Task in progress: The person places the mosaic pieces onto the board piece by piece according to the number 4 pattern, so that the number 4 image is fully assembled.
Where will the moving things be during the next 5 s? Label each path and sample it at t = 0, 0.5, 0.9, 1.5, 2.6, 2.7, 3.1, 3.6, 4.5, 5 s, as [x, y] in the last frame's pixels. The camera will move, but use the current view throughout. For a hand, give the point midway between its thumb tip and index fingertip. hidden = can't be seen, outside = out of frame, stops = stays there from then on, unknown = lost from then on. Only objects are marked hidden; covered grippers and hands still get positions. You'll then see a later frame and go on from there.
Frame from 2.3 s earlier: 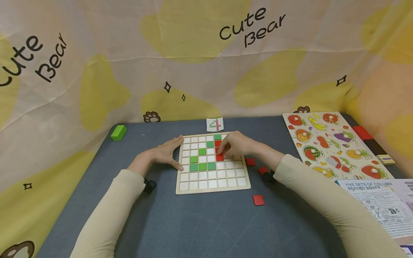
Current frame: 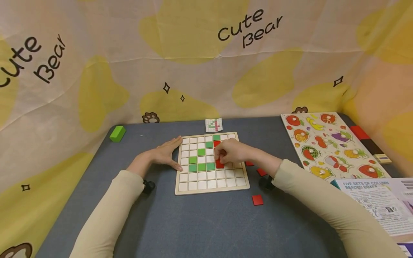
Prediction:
red square mosaic tile: [249, 163] [249, 163] [249, 163] [249, 161] [220, 171] stops
red square mosaic tile: [257, 200] [257, 200] [257, 200] [257, 200] [257, 200] [257, 200] [257, 200] [257, 200] [257, 199] [234, 187]
right hand: [217, 162] [218, 165] [235, 159] [248, 162] [219, 169] [219, 171] [219, 172] [243, 168] [257, 203] [234, 187]

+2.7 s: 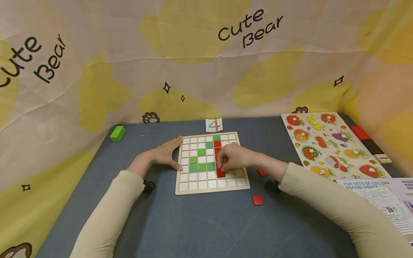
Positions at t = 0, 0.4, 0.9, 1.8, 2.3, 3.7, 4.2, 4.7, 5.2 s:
red square mosaic tile: [258, 200] [258, 200] [258, 200] [258, 199] [234, 187] [222, 183] stops
red square mosaic tile: [263, 172] [263, 172] [263, 172] [263, 172] [263, 172] [263, 172] [262, 171] [251, 155] [229, 163]
right hand: [219, 171] [219, 172] [243, 168] [257, 203] [234, 187] [250, 163] [259, 172] [250, 155] [227, 161]

